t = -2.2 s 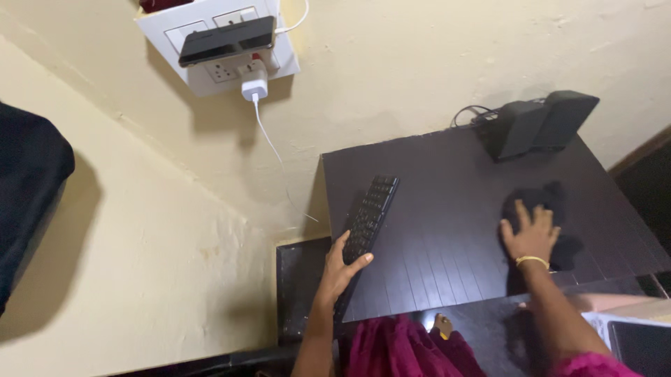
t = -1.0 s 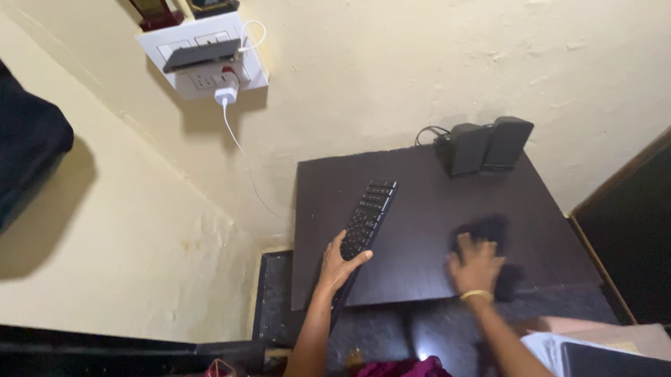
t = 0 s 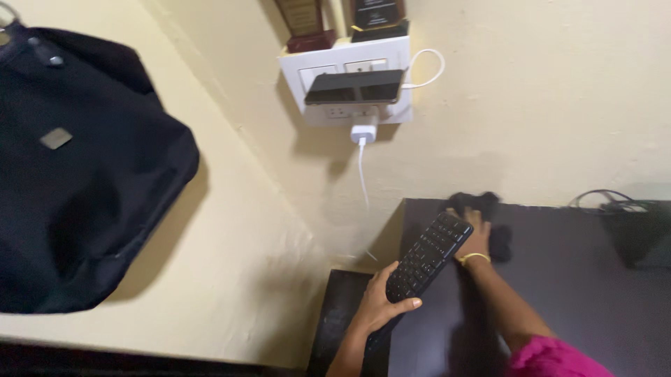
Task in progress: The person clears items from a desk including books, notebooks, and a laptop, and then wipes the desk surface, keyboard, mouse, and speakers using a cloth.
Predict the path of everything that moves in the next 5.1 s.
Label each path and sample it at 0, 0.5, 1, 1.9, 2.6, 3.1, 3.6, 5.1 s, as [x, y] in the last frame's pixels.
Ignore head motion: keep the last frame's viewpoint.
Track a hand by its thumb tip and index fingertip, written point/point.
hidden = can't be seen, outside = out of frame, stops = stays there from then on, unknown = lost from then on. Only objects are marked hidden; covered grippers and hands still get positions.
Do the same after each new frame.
black keyboard: [413, 274] [420, 292] [497, 358] [538, 359] outside outside [536, 339] outside
black cloth: [480, 222] [436, 322] outside outside outside outside outside [601, 376]
left hand: [419, 304]/[393, 263] [415, 297]/[411, 282] [490, 323]/[517, 341] [502, 312]/[523, 309] [537, 336]/[555, 339] [580, 360]/[579, 362] [503, 312]/[517, 312] [516, 352]/[584, 327]
right hand: [442, 237]/[449, 211] [405, 356]/[404, 332] outside outside outside [645, 371]/[665, 344] outside outside/[600, 374]

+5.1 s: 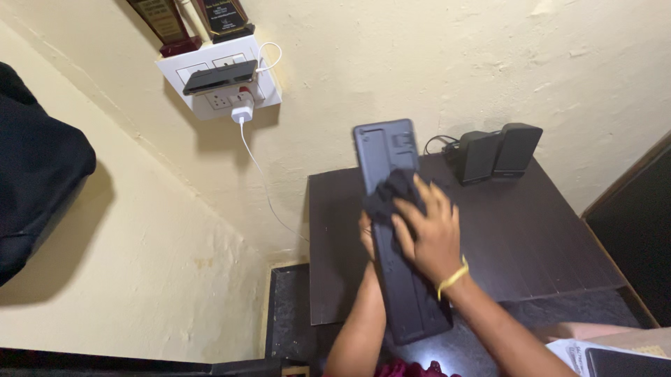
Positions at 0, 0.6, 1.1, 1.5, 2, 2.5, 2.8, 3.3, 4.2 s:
black keyboard: [401, 232] [410, 226] [379, 213] [397, 217] [409, 214] [422, 241] [417, 239] [385, 204] [402, 220]
black cloth: [401, 201] [414, 180] [403, 232] [437, 290] [487, 239] [428, 177] [436, 150] [435, 231] [475, 271]
left hand: [363, 211]/[401, 185] [383, 218]/[414, 195] [347, 200]/[381, 177] [362, 184]/[374, 172] [376, 194]/[381, 188] [392, 207]/[391, 198] [377, 208]/[394, 209] [339, 185]/[351, 180] [367, 186]/[383, 189]
right hand: [396, 219]/[399, 199] [395, 203]/[399, 181] [390, 260]/[393, 237] [411, 293]/[420, 246] [465, 237]/[474, 224] [392, 174]/[398, 162] [406, 149]/[419, 133] [413, 215]/[418, 200] [466, 230]/[464, 233]

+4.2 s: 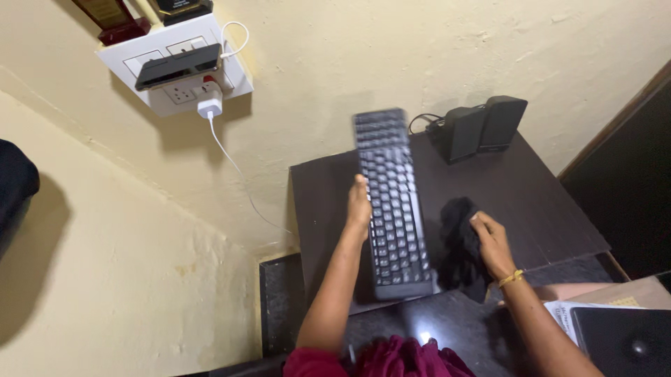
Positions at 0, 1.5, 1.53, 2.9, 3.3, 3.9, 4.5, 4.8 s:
black keyboard: [393, 205] [374, 170] [370, 171] [357, 157] stops
black cloth: [464, 247] [410, 231] [412, 230] [465, 233] stops
black speaker: [461, 133] [461, 133] [461, 133] [461, 133] [461, 133] [476, 120] [436, 147] [438, 151]
black speaker: [501, 124] [501, 124] [501, 124] [501, 124] [501, 124] [512, 106] [507, 117] [521, 101]
left hand: [359, 176]/[375, 177] [357, 196]/[361, 143] [356, 195]/[360, 142] [382, 187]/[385, 149] [439, 182]/[440, 146] [501, 106]/[472, 96] [457, 142]/[449, 121] [465, 143]/[434, 105]
right hand: [468, 216]/[465, 219] [397, 169]/[395, 178] [398, 169]/[394, 179] [478, 180]/[487, 179] [487, 163]/[491, 162] [505, 91]/[518, 77] [501, 103]/[508, 96] [508, 113]/[517, 103]

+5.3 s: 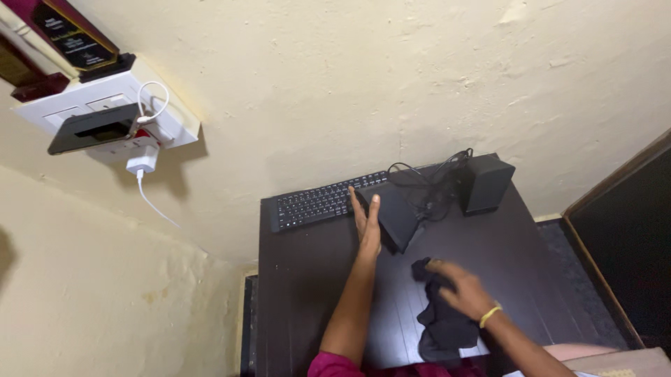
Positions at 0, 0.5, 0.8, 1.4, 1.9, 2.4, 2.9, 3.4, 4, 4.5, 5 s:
black cloth: [446, 309] [418, 233] [413, 249] [422, 239] [434, 244] [414, 244] [414, 229] [437, 233] [416, 250] [416, 256] [458, 247]
black speaker: [390, 216] [396, 208] [393, 211] [390, 216] [388, 221] [398, 221] [391, 216] [398, 228] [385, 221] [371, 216] [382, 210]
left hand: [377, 198]/[350, 187] [393, 212]/[381, 191] [387, 203]/[379, 183] [360, 207]/[383, 197] [352, 212]/[375, 192] [380, 204]/[398, 199] [384, 212]/[394, 197] [374, 208]/[398, 201] [385, 205]/[370, 195] [392, 217]/[352, 201] [406, 209]/[358, 189]
right hand: [440, 292]/[429, 264] [403, 192]/[403, 181] [404, 204]/[410, 193] [414, 237]/[430, 213] [431, 243]/[436, 217] [402, 243]/[404, 216] [393, 198]/[401, 190] [438, 216]/[436, 196] [417, 260]/[414, 228] [426, 261]/[414, 237] [473, 242]/[471, 220]

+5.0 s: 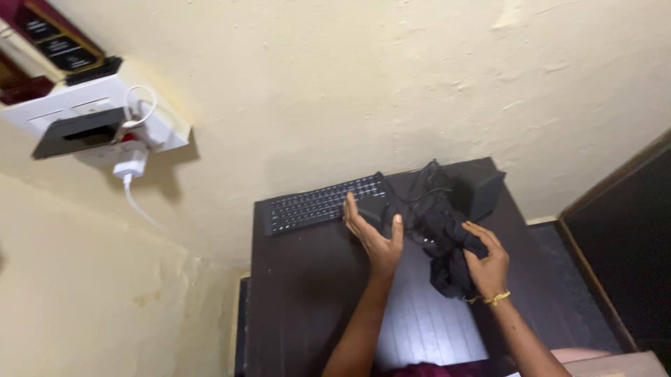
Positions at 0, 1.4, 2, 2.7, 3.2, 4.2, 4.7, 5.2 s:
black cloth: [453, 251] [532, 258] [526, 259] [506, 203] [513, 233] [486, 209] [505, 213] [512, 242]
black speaker: [478, 195] [511, 239] [513, 242] [430, 193] [421, 200] [449, 209] [460, 214] [456, 245]
left hand: [398, 216]/[349, 197] [513, 243]/[506, 208] [511, 244]/[505, 214] [414, 198]/[425, 191] [399, 204]/[419, 196] [443, 194]/[441, 180] [473, 214]/[449, 186] [462, 261]/[454, 210]
right hand: [466, 247]/[464, 225] [507, 204]/[509, 192] [515, 214]/[510, 210] [523, 199]/[536, 178] [549, 240]/[541, 218] [467, 226]/[465, 192] [471, 203]/[481, 174] [518, 230]/[513, 204]

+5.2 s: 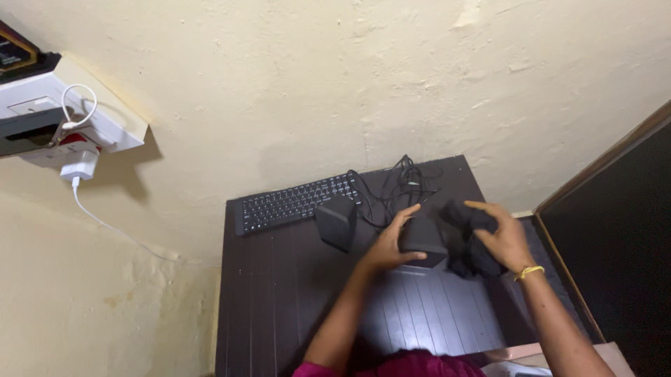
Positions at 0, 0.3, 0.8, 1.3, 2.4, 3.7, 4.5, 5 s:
black cloth: [474, 239] [440, 276] [420, 274] [424, 272] [467, 222] [486, 216] [475, 314] [381, 334]
black speaker: [423, 242] [392, 255] [375, 255] [369, 257] [362, 251] stops
tangled black speaker cable: [401, 186] [401, 186] [401, 186] [401, 186] [416, 185] [419, 193] [393, 218] [393, 218]
left hand: [425, 258]/[418, 208] [388, 269]/[401, 235] [366, 267]/[382, 234] [383, 256]/[385, 230] [411, 206]/[393, 188] [413, 210]/[401, 194] [408, 316]/[410, 298] [358, 302]/[357, 289]
right hand: [479, 226]/[475, 202] [420, 270]/[411, 237] [395, 266]/[394, 243] [411, 268]/[397, 239] [448, 233]/[457, 219] [464, 223]/[474, 206] [453, 322]/[461, 300] [347, 352]/[347, 329]

